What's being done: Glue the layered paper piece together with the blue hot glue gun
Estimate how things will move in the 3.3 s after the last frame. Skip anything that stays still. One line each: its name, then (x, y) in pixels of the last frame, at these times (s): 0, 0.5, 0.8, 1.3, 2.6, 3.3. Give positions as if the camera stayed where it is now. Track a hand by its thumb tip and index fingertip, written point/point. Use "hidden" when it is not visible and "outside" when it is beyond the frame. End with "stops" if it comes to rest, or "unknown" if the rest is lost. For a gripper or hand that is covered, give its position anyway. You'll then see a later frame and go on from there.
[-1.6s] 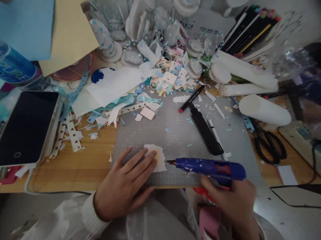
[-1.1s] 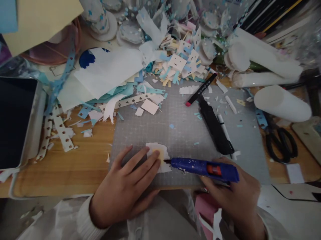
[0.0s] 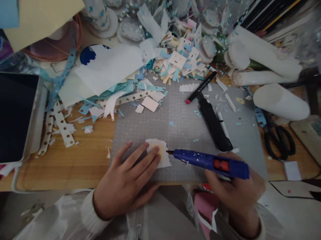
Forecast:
blue hot glue gun: (212, 163) (205, 165) (206, 169) (209, 178) (186, 145) (209, 144)
right hand: (208, 164)/(216, 160) (200, 164)/(209, 161) (204, 169)/(210, 166) (209, 177)/(214, 171) (187, 148)/(191, 146) (200, 149)/(208, 148)

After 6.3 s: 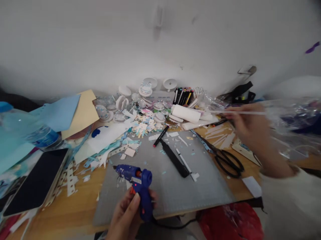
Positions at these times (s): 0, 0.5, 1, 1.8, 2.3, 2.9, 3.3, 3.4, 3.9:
blue hot glue gun: (136, 180) (117, 215) (118, 239) (180, 213) (179, 180) (160, 177) stops
translucent glue stick: (241, 113) (197, 213) (198, 230) (218, 232) (204, 178) (181, 166) stops
left hand: (140, 193)/(147, 189) outside/(130, 227) outside outside/(171, 236) (138, 213)/(139, 195) (136, 213)/(138, 197) (135, 215)/(138, 200) stops
right hand: (231, 114)/(228, 114) (198, 221)/(203, 224) (198, 239)/outside (186, 224)/(180, 214) (166, 193)/(170, 190) (155, 183)/(157, 177) (156, 184)/(157, 178) (156, 184)/(157, 177) (158, 182)/(158, 173)

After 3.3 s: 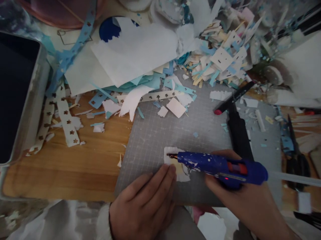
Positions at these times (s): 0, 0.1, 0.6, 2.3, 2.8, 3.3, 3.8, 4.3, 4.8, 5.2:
blue hot glue gun: (225, 169) (226, 169) (228, 169) (286, 192) (288, 167) (280, 173) (278, 170) stops
layered white and yellow paper piece: (177, 165) (177, 165) (177, 165) (177, 165) (177, 165) (177, 165) (178, 166) (178, 169) (195, 181) (215, 223)
translucent glue stick: (291, 178) (292, 178) (292, 178) outside (248, 187) (236, 179) (254, 197) stops
left hand: (172, 200)/(176, 181) (172, 200)/(177, 181) (172, 200)/(176, 182) (170, 200)/(181, 185) (168, 180)/(169, 156) (173, 172)/(170, 154) (172, 169)/(172, 149) (168, 160)/(168, 151) (192, 159)/(185, 163) (221, 198)/(198, 192)
right hand: (208, 170)/(208, 161) (208, 169)/(208, 160) (211, 168)/(213, 155) (246, 182)/(261, 180) (278, 182)/(304, 175) (295, 199)/(315, 195) (248, 216)/(256, 225) (231, 174)/(237, 178) (220, 176)/(223, 150) (201, 207)/(218, 179)

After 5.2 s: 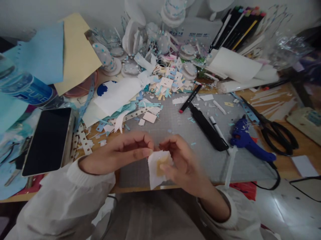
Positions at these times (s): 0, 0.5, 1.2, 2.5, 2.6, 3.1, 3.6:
layered white and yellow paper piece: (160, 167) (157, 167) (157, 170) (157, 181) (157, 181) (157, 181) (150, 175)
left hand: (153, 150)/(152, 155) (156, 165)/(154, 158) (156, 166)/(154, 158) (156, 169)/(154, 161) (156, 169)/(153, 164) (157, 169)/(148, 167) (151, 162)/(145, 153)
right hand: (159, 165)/(162, 146) (157, 165)/(161, 153) (183, 148)/(172, 163) (168, 166)/(155, 166) (169, 167)/(156, 166) (172, 170)/(161, 170) (169, 171)/(159, 173)

